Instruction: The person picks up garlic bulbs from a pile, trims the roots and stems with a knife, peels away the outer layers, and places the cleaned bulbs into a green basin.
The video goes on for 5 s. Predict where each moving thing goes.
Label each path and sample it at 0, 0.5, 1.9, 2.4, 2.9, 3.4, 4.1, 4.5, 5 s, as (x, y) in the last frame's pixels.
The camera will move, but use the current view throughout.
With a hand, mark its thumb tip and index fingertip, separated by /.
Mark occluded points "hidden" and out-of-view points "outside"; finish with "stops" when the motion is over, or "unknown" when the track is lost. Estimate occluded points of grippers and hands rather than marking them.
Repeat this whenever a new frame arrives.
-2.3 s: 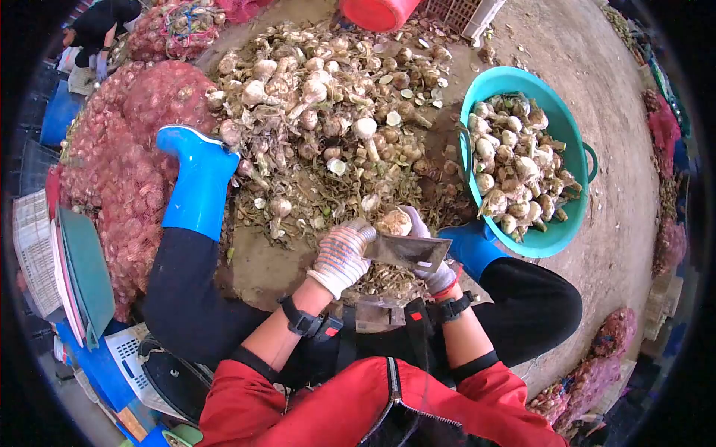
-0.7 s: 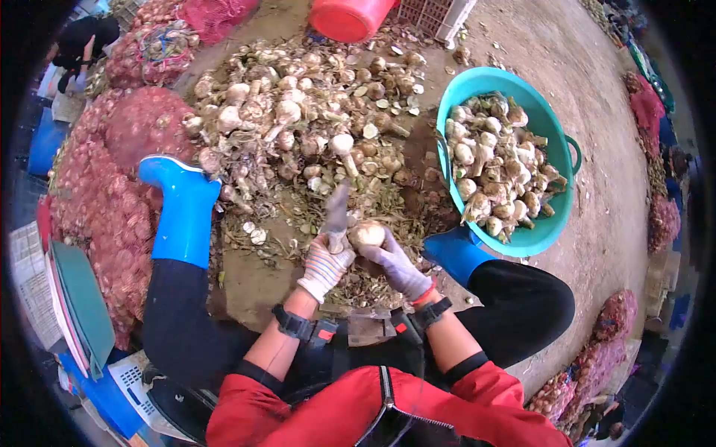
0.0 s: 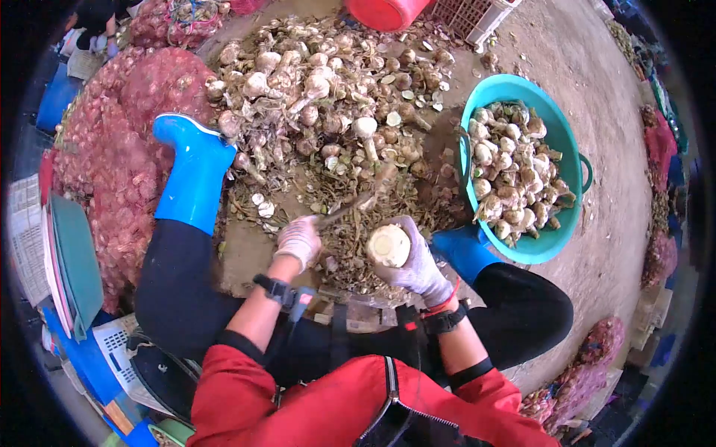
cleaver knife: (345, 209) (353, 213) (299, 157) (277, 157) (265, 194) (284, 196) (330, 205) (402, 266) (327, 190)
garlic bulb: (388, 246) (398, 232) hidden hidden hidden hidden hidden hidden hidden
garlic bulb: hidden hidden hidden hidden hidden hidden (365, 252) (393, 245) hidden
left hand: (319, 236)/(322, 225) (331, 237)/(330, 225) (299, 177)/(292, 169) (302, 166)/(290, 169) (296, 211)/(287, 208) (301, 225)/(303, 222) (357, 254)/(350, 239) (367, 275)/(366, 249) (322, 225)/(315, 211)
right hand: (376, 267)/(385, 225) (394, 243)/(394, 228) (377, 195)/(384, 185) (376, 175)/(380, 161) (326, 151)/(321, 133) (332, 182)/(332, 162) (371, 261)/(367, 232) (387, 279)/(389, 235) (512, 216)/(491, 194)

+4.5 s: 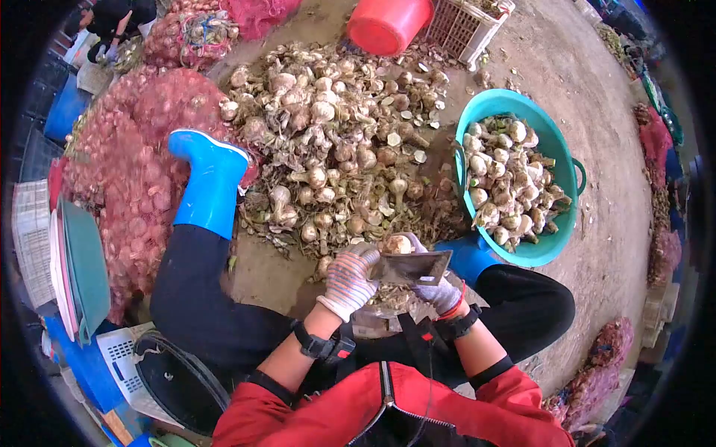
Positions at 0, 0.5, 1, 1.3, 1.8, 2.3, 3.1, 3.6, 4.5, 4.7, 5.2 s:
cleaver knife: (406, 267) (334, 203) (383, 223) (406, 270) (360, 215) (352, 212) (414, 259) (355, 211) (385, 216) (407, 251) (323, 226)
garlic bulb: hidden hidden (394, 236) (400, 245) (390, 249) (513, 188) hidden hidden hidden hidden hidden
garlic bulb: hidden hidden hidden hidden hidden hidden (406, 237) (391, 243) hidden hidden hidden
garlic bulb: hidden hidden hidden hidden hidden hidden hidden hidden (390, 232) (398, 229) (408, 248)
left hand: (374, 278)/(373, 252) (330, 236)/(324, 223) (389, 256)/(382, 239) (381, 274)/(376, 252) (380, 258)/(376, 242) (363, 232)/(357, 219) (383, 265)/(386, 243) (368, 248)/(370, 239) (387, 244)/(385, 227) (375, 256)/(378, 235) (337, 249)/(338, 240)
right hand: (392, 276)/(393, 237) (503, 212)/(483, 194) (389, 237)/(386, 228) (389, 263)/(395, 234) (382, 256)/(395, 221) (507, 206)/(482, 193) (401, 268)/(408, 233) (389, 255)/(398, 217) (389, 235)/(384, 231) (400, 253)/(399, 222) (397, 262)/(400, 233)

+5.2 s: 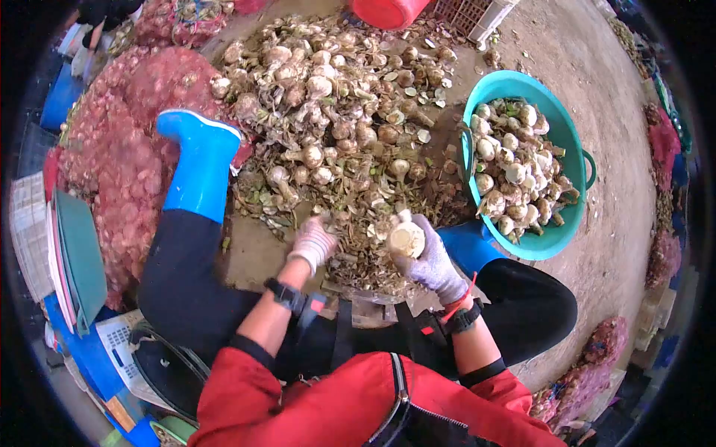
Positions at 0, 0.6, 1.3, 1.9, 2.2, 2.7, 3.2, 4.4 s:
cleaver knife: (317, 210) (403, 245) (374, 207) (353, 212) (376, 234) (287, 162) (379, 229) (367, 237)
garlic bulb: hidden hidden (393, 230) (399, 247) (389, 249) (537, 181) hidden hidden
garlic bulb: (277, 177) (277, 177) (277, 177) (277, 177) (277, 177) (277, 175) (395, 210) (387, 248)
left hand: (332, 235)/(333, 224) (370, 251)/(367, 230) (385, 242)/(380, 225) (327, 237)/(328, 228) (371, 254)/(373, 238) (298, 189)/(289, 186) (382, 260)/(377, 247) (375, 253)/(377, 232)
right hand: (393, 255)/(398, 222) (397, 246)/(400, 225) (392, 235)/(386, 220) (388, 270)/(394, 225) (393, 233)/(389, 224) (531, 203)/(501, 179) (389, 224)/(392, 199) (387, 237)/(380, 225)

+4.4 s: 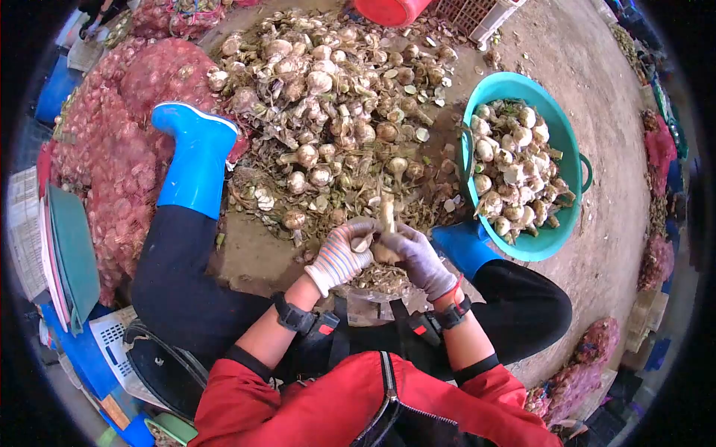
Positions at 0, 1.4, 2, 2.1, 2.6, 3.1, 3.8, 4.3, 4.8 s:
cleaver knife: (367, 237) (382, 245) (364, 219) (309, 211) (360, 195) (400, 250) (342, 198) (336, 206) (338, 190)
garlic bulb: (293, 219) (394, 233) (403, 241) (475, 226) (488, 189) stops
garlic bulb: (296, 182) (296, 182) (296, 182) (296, 182) (354, 206) (394, 225) (401, 236) (464, 225) hidden
garlic bulb: (320, 177) (320, 177) (320, 177) (320, 177) (320, 177) (320, 177) (320, 177) (320, 177) (379, 211)
left hand: (375, 254)/(378, 233) (349, 250)/(347, 232) (336, 242)/(340, 227) (313, 220)/(311, 209) (351, 217)/(351, 204) (364, 257)/(368, 233) (338, 239)/(346, 234) (322, 227)/(324, 211) (358, 226)/(344, 213)
right hand: (388, 238)/(380, 225) (387, 264)/(394, 224) (405, 240)/(398, 229) (500, 217)/(474, 200) (382, 226)/(391, 206) (385, 257)/(389, 216) (386, 258)/(398, 216) (491, 218)/(466, 195) (373, 236)/(389, 196)

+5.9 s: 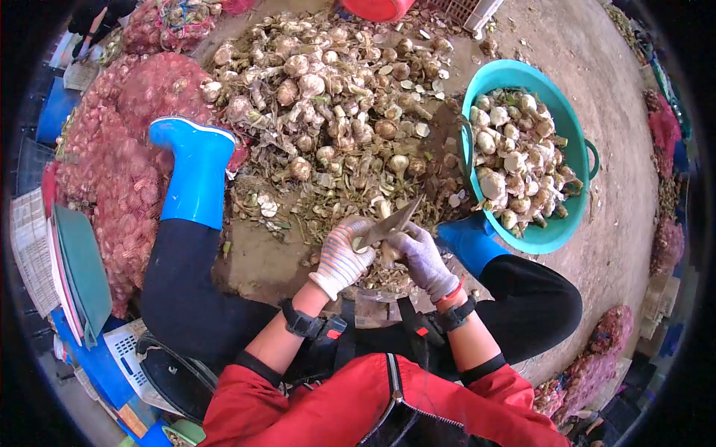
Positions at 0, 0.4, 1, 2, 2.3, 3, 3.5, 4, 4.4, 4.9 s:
cleaver knife: (387, 225) (318, 158) (404, 246) (364, 230) (343, 246) (392, 229) (349, 221) (348, 226) (350, 207) (410, 259)
green plastic basin: (526, 156) (526, 156) (526, 156) (526, 156) (526, 156) (528, 138) (515, 116) stops
garlic bulb: (300, 169) (336, 188) (400, 222) (380, 274) (419, 320) hidden hidden hidden hidden hidden
garlic bulb: (416, 168) (416, 168) (416, 168) (416, 168) (416, 168) (416, 168) (416, 168) (407, 180) (388, 246) (403, 233)
left hand: (370, 247)/(372, 227) (314, 173)/(307, 160) (378, 247)/(374, 222) (364, 276)/(364, 255) (344, 264)/(342, 245) (377, 274)/(376, 260) (354, 260)/(351, 250) (357, 237)/(352, 235) (373, 253)/(374, 236) (376, 268)/(376, 241)
right hand: (392, 233)/(383, 231) (532, 202)/(501, 174) (395, 256)/(405, 205) (381, 259)/(380, 235) (424, 289)/(431, 282) (490, 206)/(488, 197) (421, 181)/(429, 172) (406, 194)/(409, 187) (382, 259)/(387, 225) (398, 272)/(407, 218)

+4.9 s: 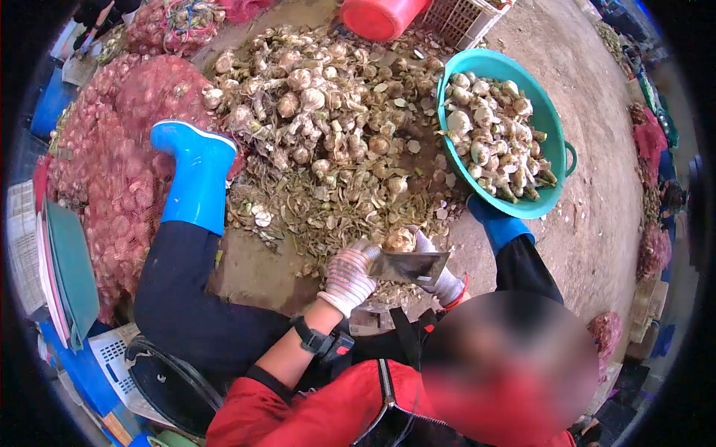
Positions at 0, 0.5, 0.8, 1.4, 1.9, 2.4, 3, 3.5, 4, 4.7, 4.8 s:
cleaver knife: (405, 266) (341, 240) (353, 218) (396, 252) (383, 239) (343, 209) (309, 204) (382, 237) (367, 227) (376, 237) (348, 250)
garlic bulb: (399, 241) (496, 186) hidden hidden hidden hidden hidden hidden hidden hidden hidden
garlic bulb: (397, 186) (397, 186) (396, 183) (384, 229) (389, 251) hidden hidden hidden hidden hidden hidden
garlic bulb: hidden hidden hidden hidden hidden hidden hidden (378, 240) (389, 245) (394, 253) (410, 238)
left hand: (373, 275)/(373, 249) (348, 250)/(346, 240) (355, 252)/(353, 241) (360, 265)/(361, 241) (376, 256)/(375, 237) (354, 244)/(350, 235) (338, 233)/(329, 223) (357, 255)/(347, 241) (376, 257)/(375, 239) (358, 263)/(357, 246) (346, 257)/(342, 244)
right hand: (395, 277)/(403, 227) (504, 186)/(483, 174) (386, 183)/(400, 177) (382, 253)/(382, 212) (395, 233)/(384, 226) (420, 168)/(430, 151) (353, 248)/(359, 226) (380, 252)/(376, 242) (385, 255)/(384, 235) (386, 272)/(384, 249) (397, 260)/(396, 234)

